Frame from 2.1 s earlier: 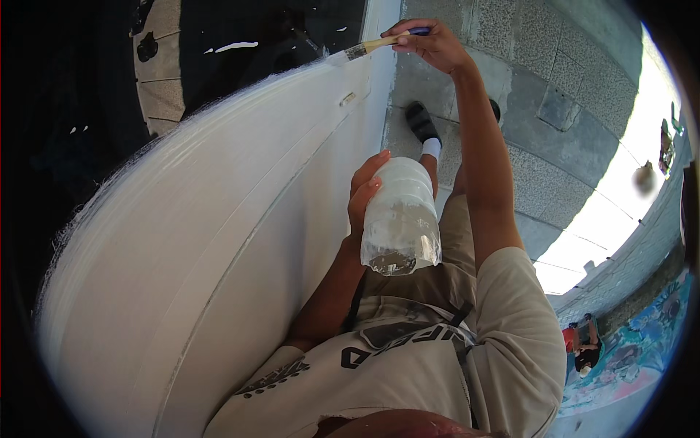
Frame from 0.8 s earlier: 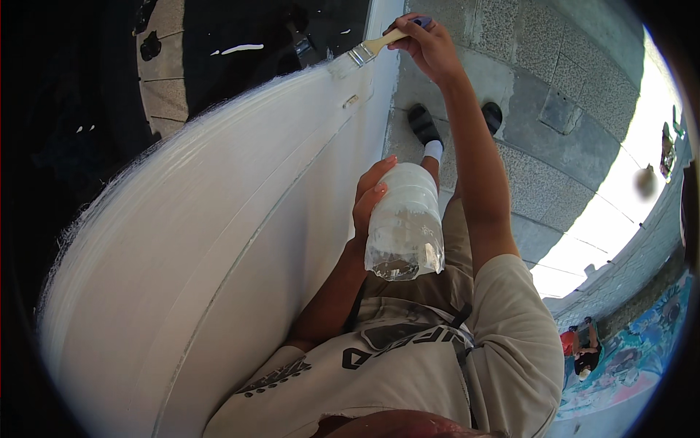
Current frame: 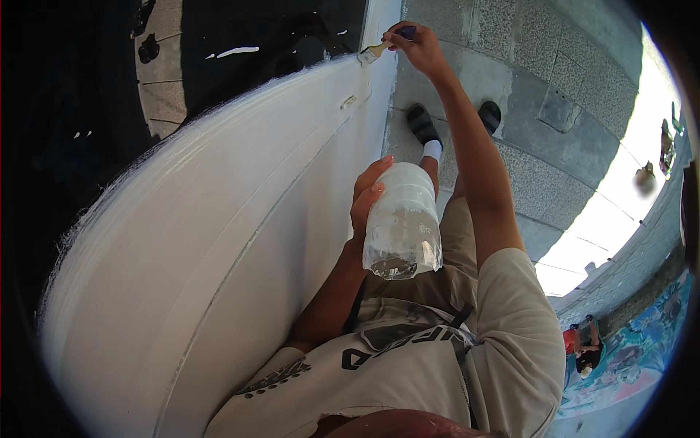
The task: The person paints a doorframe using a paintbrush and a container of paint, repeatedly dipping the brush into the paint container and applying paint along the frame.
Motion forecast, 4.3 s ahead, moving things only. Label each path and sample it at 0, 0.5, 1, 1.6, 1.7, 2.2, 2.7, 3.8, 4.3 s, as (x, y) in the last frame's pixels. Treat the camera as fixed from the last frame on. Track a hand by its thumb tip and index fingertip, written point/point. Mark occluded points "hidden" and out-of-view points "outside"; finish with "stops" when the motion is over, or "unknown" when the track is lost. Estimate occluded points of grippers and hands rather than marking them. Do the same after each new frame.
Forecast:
paintbrush with wooden and purple handle: (382, 47) (392, 48) (365, 53) (391, 48) (397, 48) (373, 50) (299, 67) hidden (177, 47)
clear plastic paint container: (402, 220) (403, 219) (408, 224) (406, 224) (406, 224) (403, 236) (394, 266) (369, 274) (366, 281)
left hand: (424, 208)/(384, 188) (426, 202)/(387, 183) (419, 203)/(390, 189) (423, 205)/(387, 188) (421, 204)/(387, 187) (431, 217)/(388, 202) (377, 249)/(379, 212) (343, 262)/(340, 217) (332, 272)/(334, 219)
right hand: (384, 38)/(387, 37) (398, 34)/(399, 36) (375, 33)/(372, 33) (404, 33)/(399, 35) (407, 34)/(404, 36) (378, 36)/(381, 36) (358, 10)/(344, 12) unknown

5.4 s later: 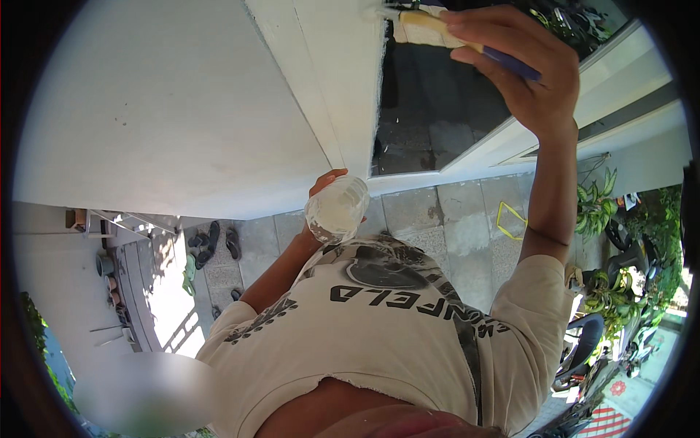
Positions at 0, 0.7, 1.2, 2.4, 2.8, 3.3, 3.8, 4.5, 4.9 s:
paintbrush with wooden and purple handle: (443, 30) outside outside hidden hidden hidden hidden hidden outside
clear plastic paint container: (337, 208) (332, 206) (337, 203) (335, 188) (334, 185) (332, 185) (337, 188) (337, 200) (323, 223)
left hand: (365, 224)/(336, 179) (364, 213)/(324, 182) (367, 214)/(327, 176) (368, 202)/(329, 161) (369, 200)/(328, 158) (365, 200)/(323, 160) (370, 203)/(328, 163) (369, 208)/(327, 176) (355, 224)/(311, 197)
right hand: (465, 51)/(452, 26) (456, 33)/(451, 10) outside unknown

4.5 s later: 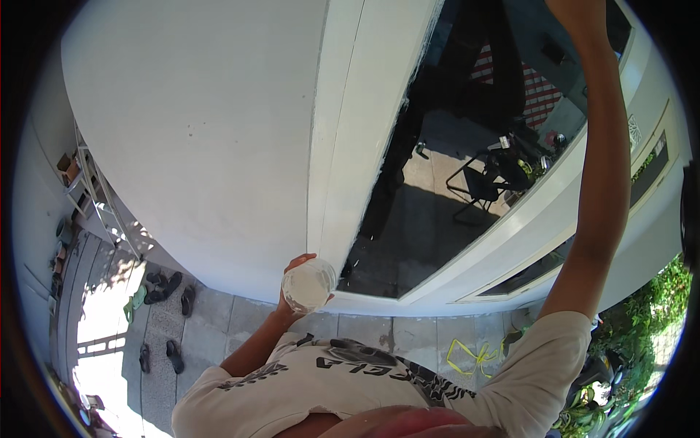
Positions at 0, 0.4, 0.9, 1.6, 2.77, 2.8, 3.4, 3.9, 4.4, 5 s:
paintbrush with wooden and purple handle: hidden (422, 149) (377, 273) (385, 356) outside outside outside outside outside outside
clear plastic paint container: (308, 285) (291, 299) (274, 301) (275, 356) (294, 417) (295, 417) (259, 421) (243, 419) (241, 417) (233, 419)
left hand: (332, 301)/(308, 262) (317, 311)/(290, 273) (298, 318)/(276, 275) (276, 371)/(280, 335) (300, 436)/(295, 403) (299, 437)/(295, 402) (260, 437)/(260, 405) (244, 437)/(243, 403) (239, 432)/(238, 402) (237, 435)/(231, 406)

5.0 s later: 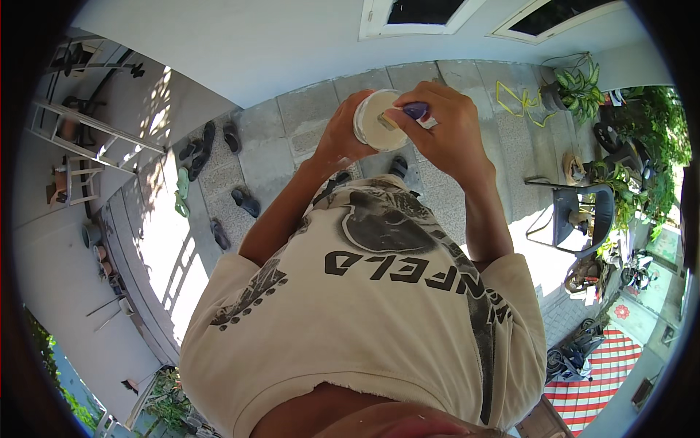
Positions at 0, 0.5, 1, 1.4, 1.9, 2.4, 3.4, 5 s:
paintbrush with wooden and purple handle: (398, 116) (393, 121) (388, 129) (387, 117) (394, 81) (404, 30) (383, 63) hidden
clear plastic paint container: (382, 120) (378, 116) (372, 110) (363, 106) (370, 87) (367, 57) (337, 37) hidden
left hand: (390, 150)/(376, 96) (382, 144)/(368, 92) (374, 138)/(357, 90) (367, 134)/(352, 88) (376, 111)/(363, 67) (373, 77)/(364, 40) (341, 56)/(351, 28) unknown
right hand: (391, 115)/(402, 109) (381, 127)/(390, 118) (394, 126)/(402, 119) (387, 131)/(395, 119) (395, 94)/(400, 83) (402, 39)/(410, 32) (389, 71)/(388, 70) (385, 62)/(386, 61)

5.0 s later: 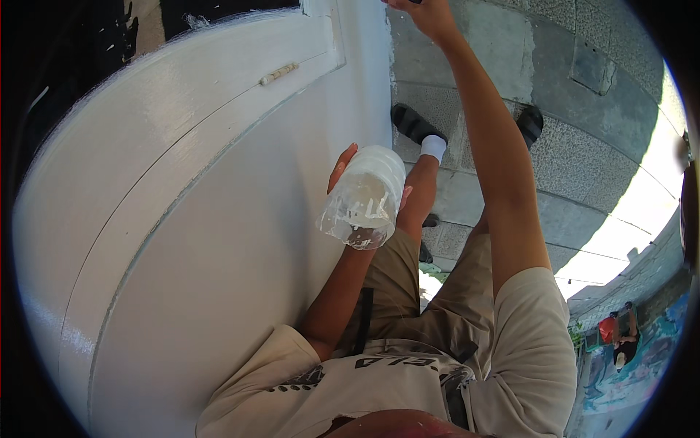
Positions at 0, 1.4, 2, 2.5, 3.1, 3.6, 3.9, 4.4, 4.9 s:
paintbrush with wooden and purple handle: hidden (370, 33) (381, 37) (375, 37) (367, 33) (375, 17) (380, 49) (365, 47) (375, 38)
right hand: (388, 7)/(385, 2) (383, 37)/(379, 30) (396, 42)/(400, 32) (397, 28)/(388, 27) (377, 36)/(376, 32) (382, 22)/(382, 17) (389, 50)/(388, 45) (380, 45)/(378, 41) (380, 37)/(380, 33)

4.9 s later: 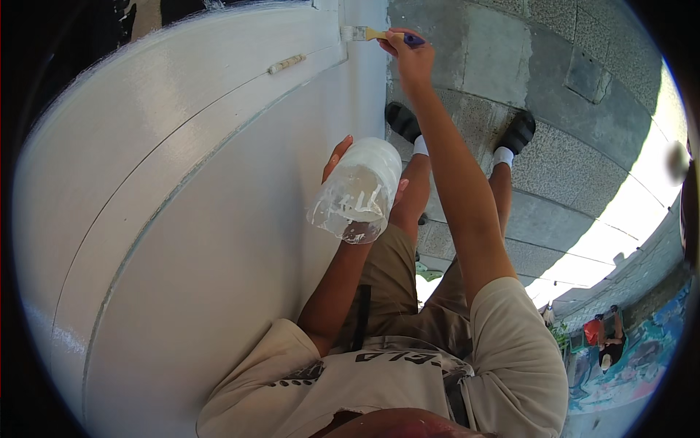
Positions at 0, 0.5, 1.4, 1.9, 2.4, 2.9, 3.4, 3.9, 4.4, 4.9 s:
paintbrush with wooden and purple handle: (378, 35) (380, 36) (346, 28) (355, 19) (384, 12) (376, 16) (337, 27) (353, 36) (374, 40) (386, 50)
left hand: (342, 168)/(347, 140) (336, 163)/(350, 139) (358, 176)/(340, 144) (383, 179)/(338, 145) unknown
right hand: (384, 34)/(384, 30) (392, 36)/(392, 33) (368, 23)/(363, 17) (376, 17)/(374, 11) (394, 9)/(394, 7) (388, 15)/(386, 13) (370, 24)/(365, 18) (375, 35)/(374, 30) (384, 39)/(385, 36) (395, 50)/(395, 48)

